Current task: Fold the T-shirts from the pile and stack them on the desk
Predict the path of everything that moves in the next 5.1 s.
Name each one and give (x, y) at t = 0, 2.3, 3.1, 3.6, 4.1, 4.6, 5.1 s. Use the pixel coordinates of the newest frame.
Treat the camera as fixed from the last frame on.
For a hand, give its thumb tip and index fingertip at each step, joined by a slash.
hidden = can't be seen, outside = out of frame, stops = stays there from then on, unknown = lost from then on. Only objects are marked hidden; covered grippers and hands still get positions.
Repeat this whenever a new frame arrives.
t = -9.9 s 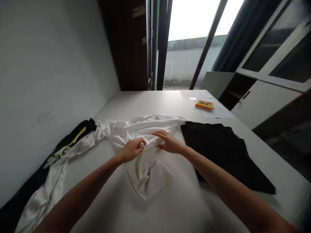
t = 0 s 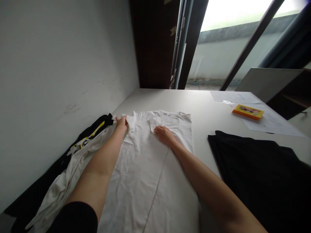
white T-shirt: (152, 165) (165, 176) (162, 190) (163, 187) (166, 228) (160, 189) (161, 189)
right hand: (156, 131)/(154, 131) (166, 129)/(166, 123) outside outside outside (184, 143)/(180, 148) (164, 162)/(165, 149)

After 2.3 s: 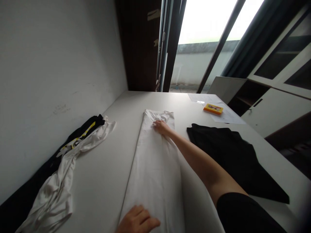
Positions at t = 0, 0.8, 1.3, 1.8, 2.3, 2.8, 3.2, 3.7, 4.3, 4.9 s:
white T-shirt: (155, 165) (154, 172) (155, 168) (159, 188) (152, 173) (153, 174) (152, 174) (155, 172) (154, 174) (174, 168)
right hand: (155, 125)/(154, 120) (185, 219)/(170, 200) (174, 226)/(156, 213) (197, 232)/outside (169, 134)/(166, 138) (154, 151)/(155, 141) (167, 151)/(169, 142) (162, 158)/(161, 148) (168, 162)/(165, 152) (193, 158)/(188, 144)

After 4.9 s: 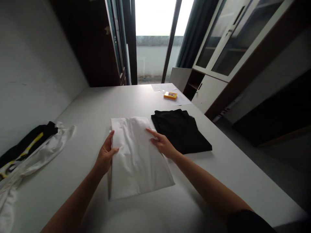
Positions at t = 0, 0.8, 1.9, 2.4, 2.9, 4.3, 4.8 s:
white T-shirt: (136, 154) (179, 131) (178, 130) (197, 125) (203, 124) stops
white T-shirt: (27, 165) (27, 165) (27, 165) (27, 165) (39, 160) (142, 153) (135, 156)
folded black T-shirt: (181, 131) (181, 131) (164, 128) (182, 125) (180, 124) (178, 124) (178, 124)
left hand: (119, 147)/(113, 132) (163, 128)/(161, 119) (168, 141)/(168, 132) (117, 144)/(118, 137) (39, 168)/(43, 167) (149, 175)/(153, 175) (119, 136)/(112, 127)
right hand: (150, 140)/(146, 130) (192, 123)/(192, 119) (193, 122)/(193, 118) (207, 118)/(209, 114) (183, 122)/(184, 118) (131, 129)/(135, 126) (141, 115)/(138, 118)

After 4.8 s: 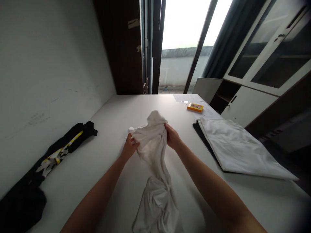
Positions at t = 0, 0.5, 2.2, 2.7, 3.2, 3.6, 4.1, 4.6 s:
white T-shirt: (155, 168) (158, 167) (149, 181) (150, 172) (150, 166) (147, 172) (148, 158) (147, 152)
left hand: (139, 143)/(133, 133) (140, 135)/(136, 129) (109, 141)/(107, 140) unknown
right hand: (163, 126)/(160, 128) (159, 135)/(160, 130) unknown

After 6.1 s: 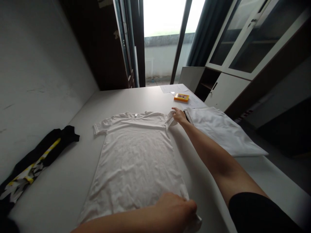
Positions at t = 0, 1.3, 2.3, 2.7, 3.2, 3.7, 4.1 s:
white T-shirt: (135, 159) (123, 167) (125, 169) (123, 169) (129, 170) (137, 170) (136, 171)
left hand: (194, 222)/(190, 219) (117, 214)/(123, 205) (93, 213)/(88, 211) (91, 215)/(89, 221) (118, 215)/(119, 217) (131, 225)/(134, 224) outside
right hand: (174, 114)/(172, 109) (138, 118)/(137, 117) (99, 128)/(101, 125) (96, 129)/(97, 128) unknown

